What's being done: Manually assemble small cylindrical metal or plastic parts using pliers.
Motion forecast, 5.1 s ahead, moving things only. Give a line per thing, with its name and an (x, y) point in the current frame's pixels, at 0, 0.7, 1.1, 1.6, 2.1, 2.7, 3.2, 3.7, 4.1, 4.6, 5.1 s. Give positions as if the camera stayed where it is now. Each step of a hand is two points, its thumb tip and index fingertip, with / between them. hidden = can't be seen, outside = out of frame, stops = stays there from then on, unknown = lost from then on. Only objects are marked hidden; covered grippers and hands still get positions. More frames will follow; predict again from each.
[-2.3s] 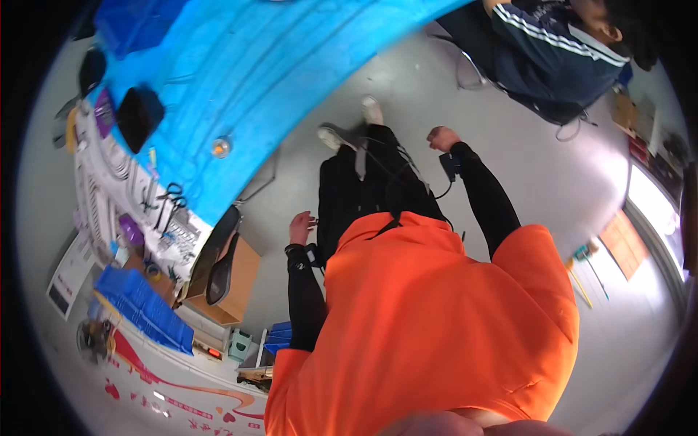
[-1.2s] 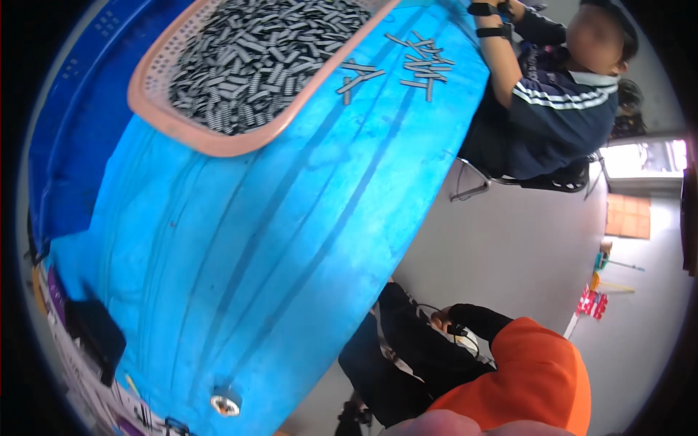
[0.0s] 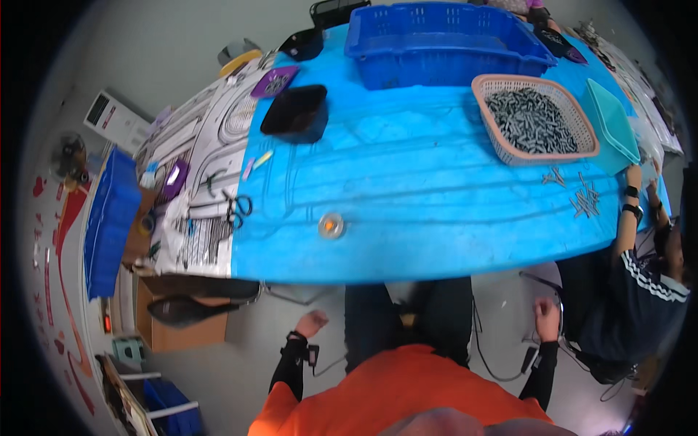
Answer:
green-handled needle-nose pliers: (212, 180) (212, 180) (212, 180) (212, 180) (212, 180) (212, 180) (212, 180) (235, 192) (264, 207) (323, 230) (323, 230)
small metal alcohol burner: (332, 226) (332, 226) (332, 226) (348, 217) (382, 207) (412, 204) stops
left hand: (328, 320)/(325, 316) (320, 244)/(305, 224) (322, 239)/(309, 219) (343, 232)/(323, 213) (375, 221)/(355, 204) (397, 223)/(387, 208) (215, 207)/(208, 215) (213, 176)/(206, 180) (259, 223)/(256, 225) (319, 243)/(318, 246) (433, 276)/(438, 276)
right hand: (538, 303)/(539, 303) (459, 285)/(458, 281) (471, 268)/(467, 266) (496, 257)/(492, 254) unknown

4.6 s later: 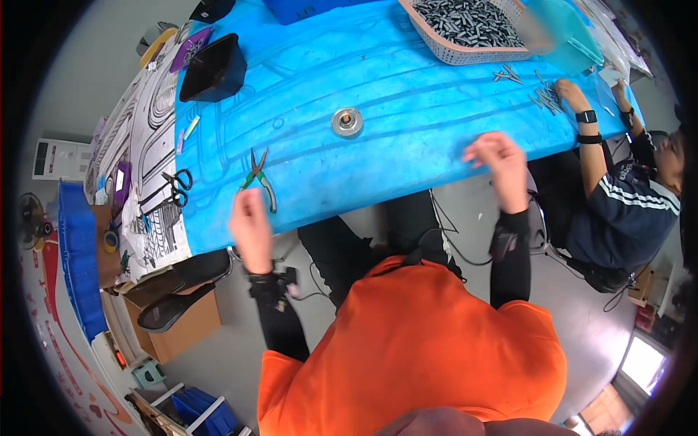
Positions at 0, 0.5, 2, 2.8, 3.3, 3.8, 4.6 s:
green-handled needle-nose pliers: (257, 173) (257, 173) (257, 173) (257, 173) (258, 177) (260, 186) (292, 179)
small black-and-white striped piece: hidden (391, 202) (388, 184) (380, 184) (378, 118) (362, 115) (357, 115)
left hand: (257, 191)/(259, 194) (386, 194)/(392, 194) (380, 186)/(384, 181) (372, 184)/(372, 180) (273, 186)/(241, 187) (267, 199)/(277, 182) (307, 197)/(309, 177)
right hand: (482, 141)/(478, 141) (396, 209)/(394, 206) (394, 188)/(395, 183) (388, 184)/(387, 184) (385, 122)/(386, 120) (368, 118)/(369, 116) (365, 121)/(367, 116)

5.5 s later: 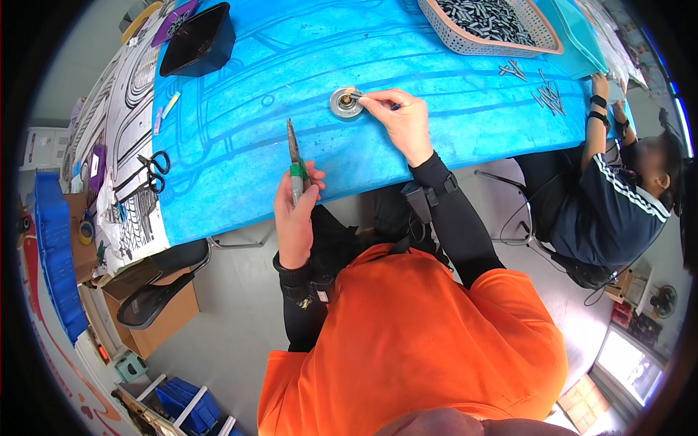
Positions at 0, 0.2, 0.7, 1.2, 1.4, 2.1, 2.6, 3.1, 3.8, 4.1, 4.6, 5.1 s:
green-handled needle-nose pliers: (297, 165) (301, 164) (351, 175) (359, 177) (362, 177) (311, 182) (312, 187) (352, 180) (321, 184) (327, 183) (323, 184) (317, 183)
small black-and-white striped piece: (356, 96) (355, 95) (373, 138) (374, 143) (376, 145) hidden hidden hidden hidden hidden hidden hidden
small black-and-white striped piece: hidden hidden hidden hidden hidden hidden hidden (412, 192) (366, 202) (369, 198) (368, 194) (363, 182)
left hand: (314, 186)/(312, 163) (318, 186)/(316, 163) (358, 202)/(360, 175) (362, 197)/(365, 185) (365, 194)/(367, 191) (321, 201)/(323, 177) (324, 206)/(325, 182) (377, 201)/(376, 186) (359, 201)/(351, 188) (363, 200)/(355, 187) (361, 195)/(351, 184) (352, 186)/(343, 175)
right hand: (366, 102)/(367, 97) (366, 101)/(367, 96) (387, 136)/(381, 137) (388, 142)/(383, 141) (389, 146)/(386, 144) (527, 45)/(531, 43) (518, 83)/(522, 82) (416, 194)/(418, 192) (376, 205)/(375, 204) (375, 201)/(378, 201) (377, 198)/(374, 195) (375, 183)/(373, 180)

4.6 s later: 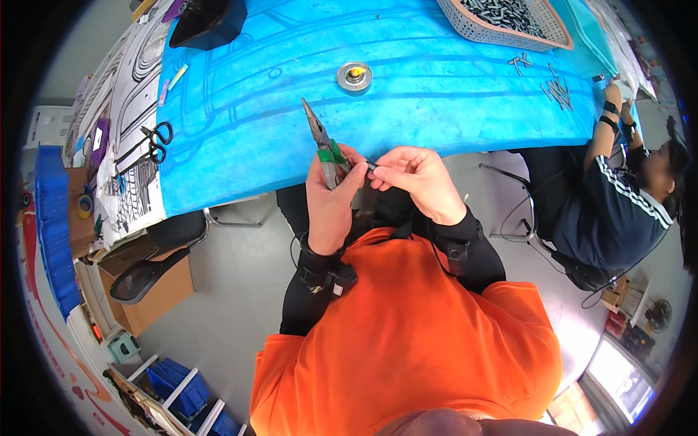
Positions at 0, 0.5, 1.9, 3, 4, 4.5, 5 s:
green-handled needle-nose pliers: (325, 146) (319, 147) (339, 151) (370, 158) (303, 152) hidden hidden
small black-and-white striped piece: (371, 166) (366, 154) (394, 103) (394, 127) hidden hidden hidden
left hand: (363, 164)/(353, 153) (355, 157)/(346, 145) (354, 167)/(349, 152) (380, 172)/(374, 172) (328, 162)/(323, 146) (299, 133)/(296, 133) (371, 123)/(365, 122)
right hand: (380, 170)/(377, 168) (378, 155)/(376, 154) (403, 104)/(401, 104) (405, 127)/(400, 128) (522, 28)/(534, 23) (516, 69)/(522, 66) (525, 89)/(525, 85)

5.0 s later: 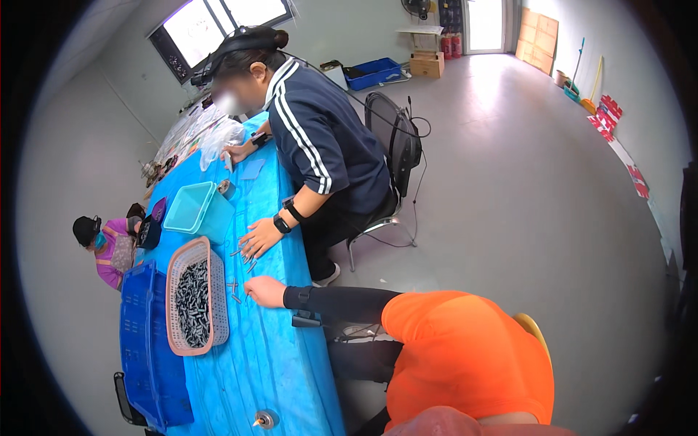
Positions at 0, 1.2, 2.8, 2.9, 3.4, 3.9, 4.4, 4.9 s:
small black-and-white striped piece: hidden hidden hidden hidden hidden hidden (309, 411) (325, 431)
left hand: (297, 411)/(297, 413) (294, 406)/(294, 408) (292, 412)/(291, 412) (292, 412)/(291, 413) (292, 417)/(291, 417) outside outside (324, 434)/outside
right hand: (250, 295)/(248, 293) (247, 298)/(249, 296) (247, 299)/(248, 296) (247, 298)/(248, 296) (247, 298)/(249, 296) (247, 302)/(246, 299) (315, 405)/(314, 408) (326, 427)/(323, 426)

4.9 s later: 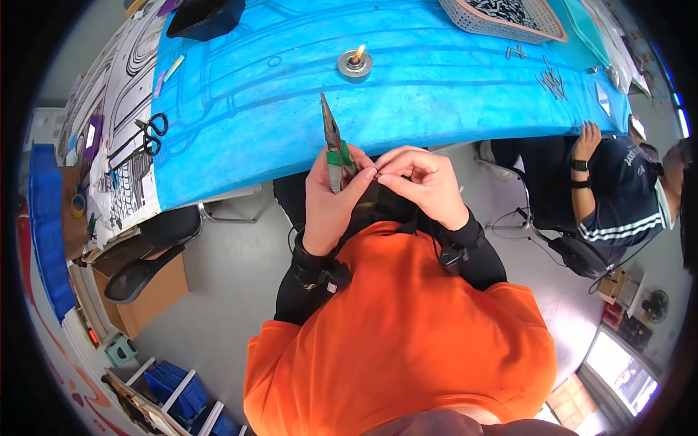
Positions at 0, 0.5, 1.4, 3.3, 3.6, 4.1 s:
green-handled needle-nose pliers: (335, 145) (337, 145) (303, 141) (296, 135) stops
small black-and-white striped piece: (377, 173) (377, 166) (356, 157) (365, 58) stops
left hand: (372, 171)/(362, 151) (370, 165)/(361, 152) (346, 154)/(334, 139) (332, 142)/(321, 131) (337, 141)/(325, 131) (337, 138)/(328, 130)
right hand: (386, 176)/(386, 171) (382, 170)/(387, 168) (543, 322)/(471, 313) (373, 62)/(378, 61) stops

